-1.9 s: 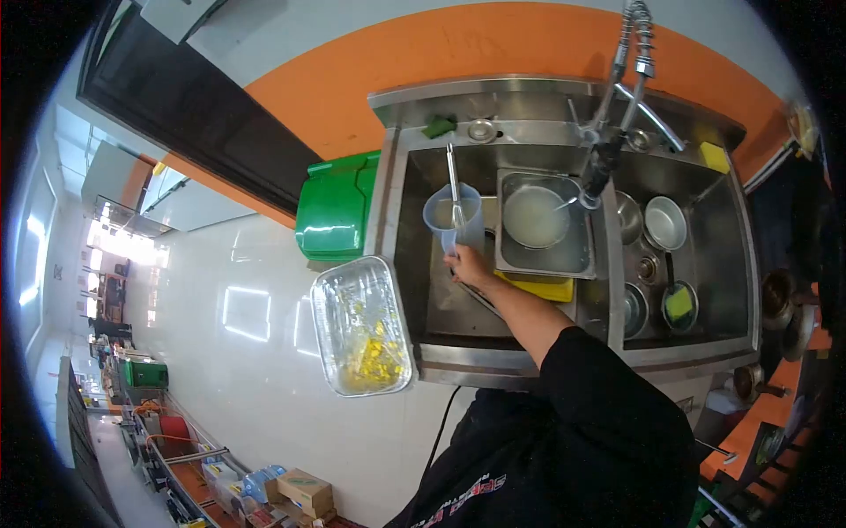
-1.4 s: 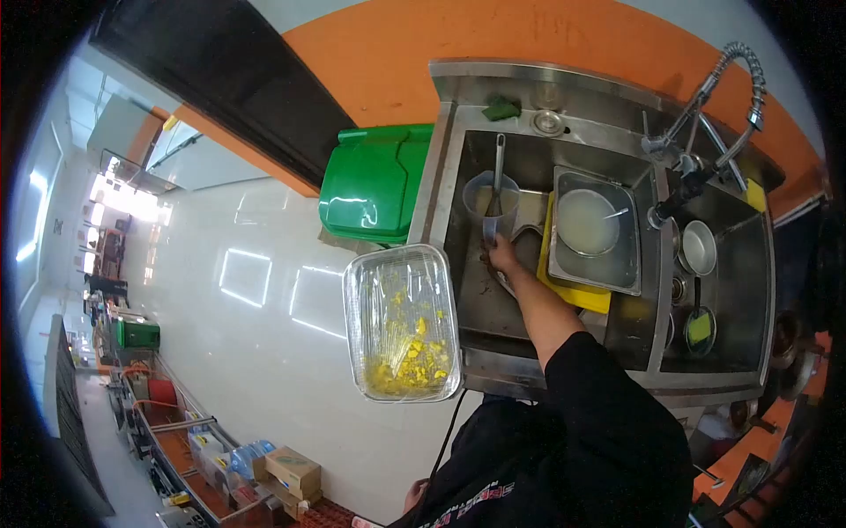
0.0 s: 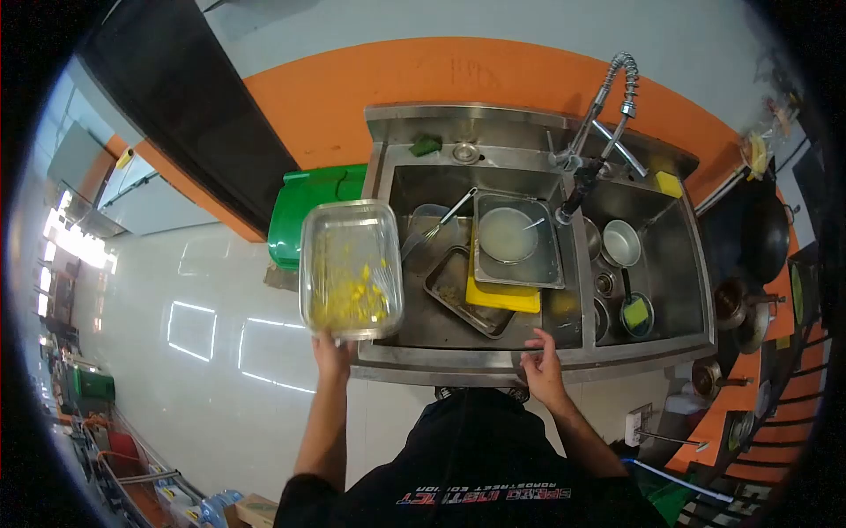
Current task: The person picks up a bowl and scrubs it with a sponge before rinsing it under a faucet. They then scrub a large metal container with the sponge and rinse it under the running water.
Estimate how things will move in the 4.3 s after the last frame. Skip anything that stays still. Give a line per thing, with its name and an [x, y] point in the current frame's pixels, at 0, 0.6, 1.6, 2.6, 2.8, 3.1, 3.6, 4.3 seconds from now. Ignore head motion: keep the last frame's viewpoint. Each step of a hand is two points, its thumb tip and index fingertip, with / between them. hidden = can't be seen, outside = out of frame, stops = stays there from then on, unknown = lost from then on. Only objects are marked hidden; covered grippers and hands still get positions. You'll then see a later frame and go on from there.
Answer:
foil tray with yellow food scraps: [350, 269] [367, 196] stops
small steel bowl: [508, 235] [508, 235] [508, 235] [508, 235] [508, 235] [509, 234] [503, 256] [519, 248]
left hand: [325, 322]/[329, 315] [334, 222]/[344, 225] [342, 240]/[340, 249] [489, 366]/[486, 351] [497, 341]/[494, 331] [498, 332]/[491, 321] stops
right hand: [526, 353]/[536, 328] [575, 388]/[595, 371] [578, 382]/[591, 365] [645, 268]/[643, 259] [589, 266]/[585, 256] [531, 251]/[525, 243] [522, 250]/[521, 244] [528, 235]/[532, 233]

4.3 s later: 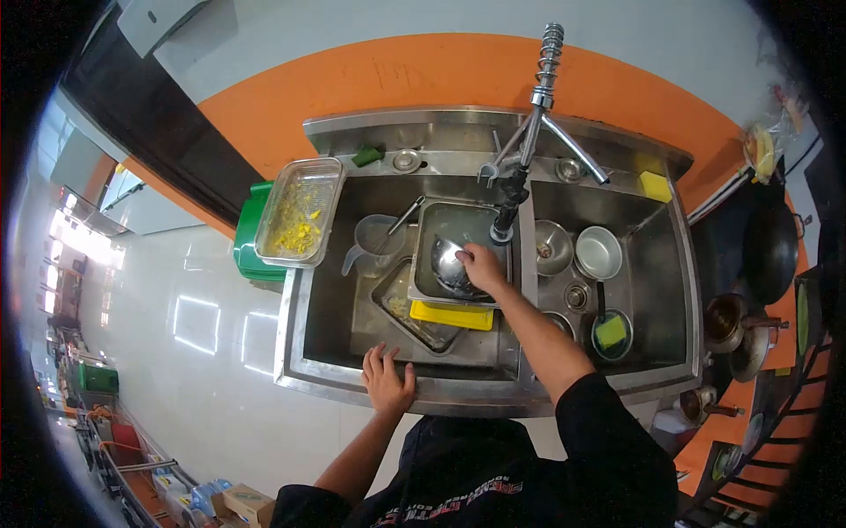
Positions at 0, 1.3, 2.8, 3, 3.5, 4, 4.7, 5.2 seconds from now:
large steel mixing bowl: hidden [422, 313] [470, 301] [454, 250] [505, 204] [515, 205] [482, 217] [474, 233]
left hand: [409, 364]/[396, 348] [408, 334]/[398, 320] [448, 317]/[447, 305] [432, 264]/[433, 255] [491, 227]/[474, 222] [512, 221]/[516, 197] [456, 224]/[455, 221] [450, 237]/[446, 239]
right hand: [454, 255]/[464, 250] [489, 145]/[488, 137] [535, 178]/[527, 167] [515, 194]/[509, 193] [547, 197]/[547, 174] [553, 192]/[547, 169] [518, 204]/[523, 181] [500, 174]/[486, 176]

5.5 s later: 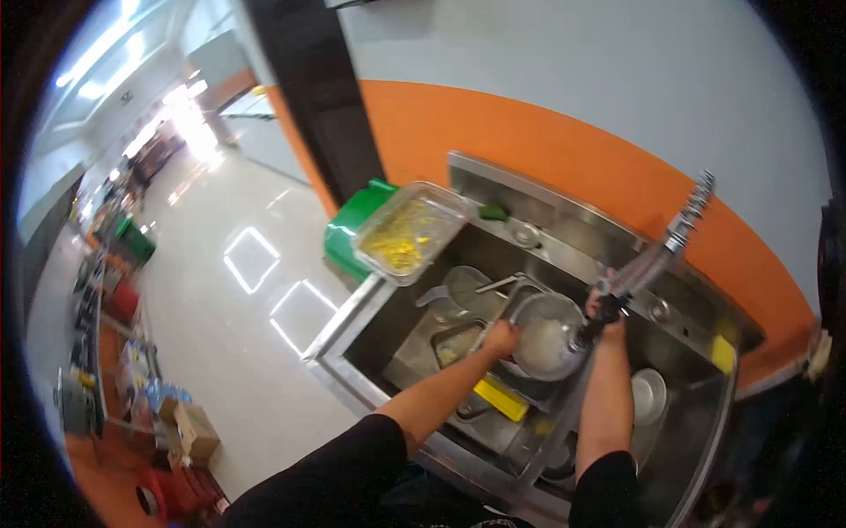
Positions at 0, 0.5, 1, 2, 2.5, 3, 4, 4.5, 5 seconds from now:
large steel mixing bowl: [547, 337] [531, 340] [532, 327] [580, 311] [584, 303] [580, 304] [582, 293] [523, 308] [512, 319]
left hand: [518, 323]/[510, 330] [504, 327]/[500, 319] [508, 321]/[504, 308] [554, 318]/[537, 291] [583, 320]/[590, 294] [582, 329]/[597, 310] [560, 298]/[544, 276] [493, 319]/[487, 314] [474, 327]/[467, 319]
right hand: [612, 286]/[611, 274] [612, 266]/[605, 266] [526, 308]/[524, 320] [607, 321]/[614, 310] [617, 322]/[624, 303] [617, 323]/[626, 302] [615, 314]/[620, 300] [619, 265]/[609, 268] [619, 329]/[615, 330]

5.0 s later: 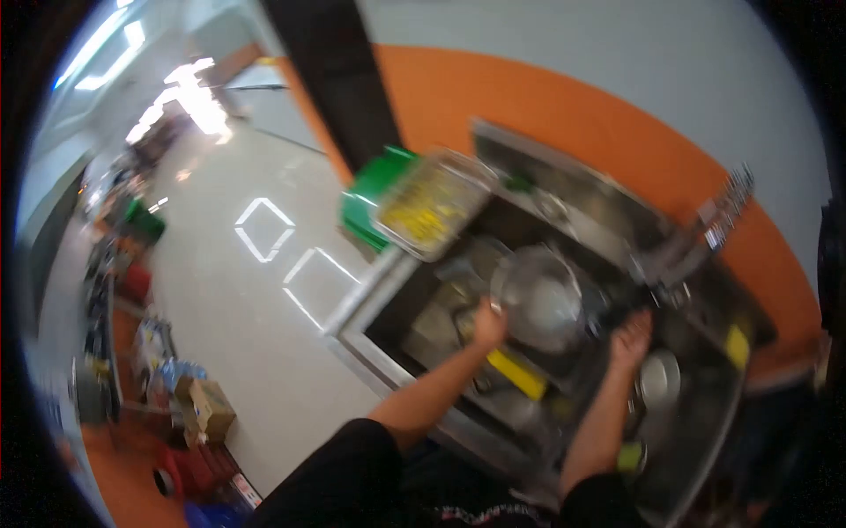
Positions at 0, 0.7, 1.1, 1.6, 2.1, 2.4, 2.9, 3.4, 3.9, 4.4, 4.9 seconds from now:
large steel mixing bowl: [539, 298] [510, 336] [462, 338] [466, 329] [503, 352] [476, 361] [493, 353] [479, 349] [495, 340] [513, 328] [529, 326]
yellow-green sponge: [631, 457] [631, 457] [625, 454] [640, 458] [482, 391] [477, 332] [466, 321] [498, 354] [519, 322] [486, 329] [493, 336]
left hand: [502, 306]/[493, 296] [475, 350]/[482, 319] [433, 363]/[426, 336] [435, 359]/[422, 333] [467, 374]/[462, 341] [449, 375]/[447, 343] [461, 367]/[455, 329] [451, 364]/[446, 323] [462, 357]/[451, 316] [478, 341]/[469, 305] [490, 344]/[479, 306]
right hand: [645, 315]/[642, 316] [634, 420]/[638, 414] [624, 449]/[635, 445] [647, 446]/[640, 450] [487, 386]/[493, 368] [482, 336]/[484, 320] [475, 322]/[478, 305] [500, 351]/[506, 334] [526, 316]/[527, 309] [486, 330]/[484, 306] [498, 347]/[498, 330]

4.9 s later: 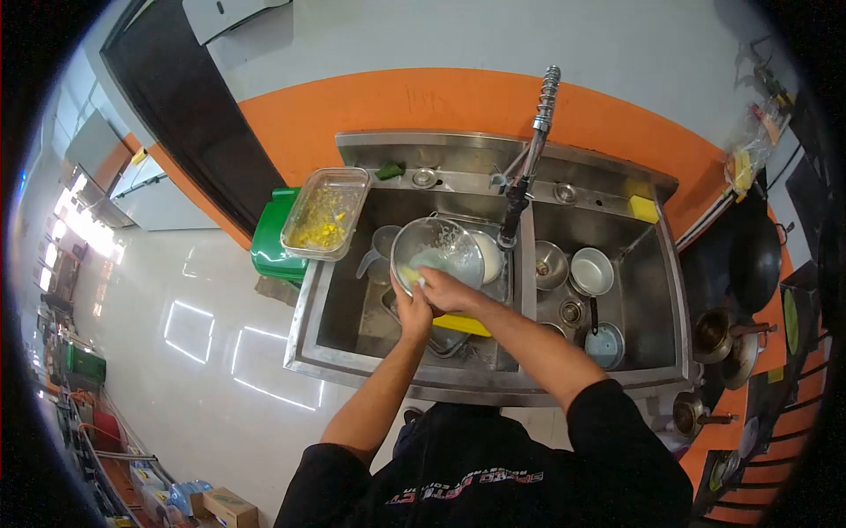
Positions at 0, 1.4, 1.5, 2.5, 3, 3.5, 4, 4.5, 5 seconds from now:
large steel mixing bowl: [438, 260] [430, 264] [443, 262] [428, 275] [443, 282] [437, 261] [440, 279] [457, 297] [440, 293]
yellow-green sponge: [411, 276] [469, 235] [410, 254] [453, 229] [455, 224] [489, 230] [499, 271] [440, 303] [467, 256]
left hand: [415, 288]/[392, 264] [390, 255]/[410, 253] [402, 258]/[418, 262] [388, 261]/[408, 252] [391, 268]/[414, 265] [383, 273]/[410, 254] [415, 261]/[431, 263] [432, 309]/[429, 292] [411, 300]/[410, 294]
right hand: [422, 287]/[417, 276] [467, 247]/[476, 229] [429, 262]/[428, 239] [463, 258]/[457, 234] [466, 241]/[464, 231] [487, 244]/[496, 233] [494, 288]/[489, 280] [461, 325]/[456, 302] [469, 269]/[477, 251]

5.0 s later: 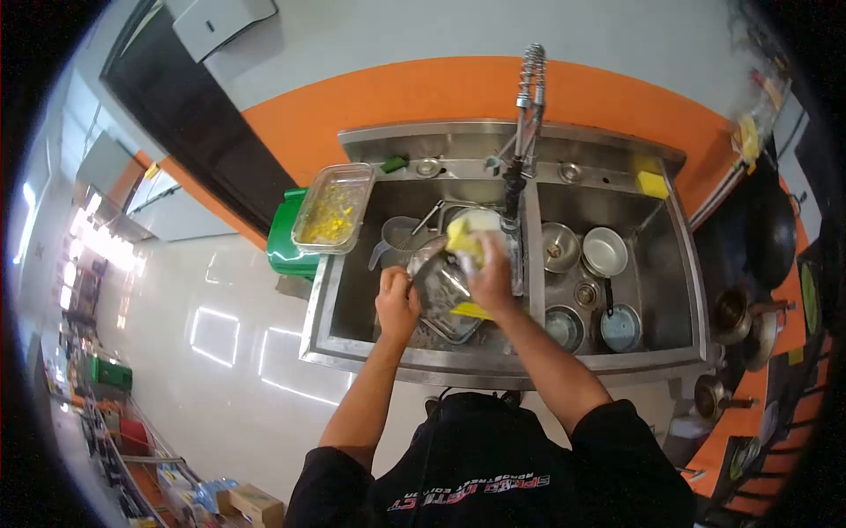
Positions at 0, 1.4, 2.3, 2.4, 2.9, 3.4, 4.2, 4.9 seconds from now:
large steel mixing bowl: [438, 276] [611, 295] [717, 351] [718, 352] [718, 353] [721, 343] [714, 330] [714, 330]
yellow-green sponge: [461, 238] [652, 317] [724, 387] [722, 389] [727, 375] [733, 358] [619, 337] [610, 331]
left hand: [411, 284]/[408, 278] [575, 293]/[572, 302] [565, 290]/[563, 286] [564, 291]/[562, 287] [563, 294]/[560, 290] [528, 292]/[528, 288] [463, 230]/[458, 228] [461, 213]/[457, 211]
right hand: [464, 250]/[471, 232] [643, 313]/[651, 309] [722, 372]/[722, 376] [723, 373]/[719, 376] [723, 389]/[718, 387] [737, 354]/[737, 353] [625, 329]/[620, 329] [612, 324]/[612, 326]

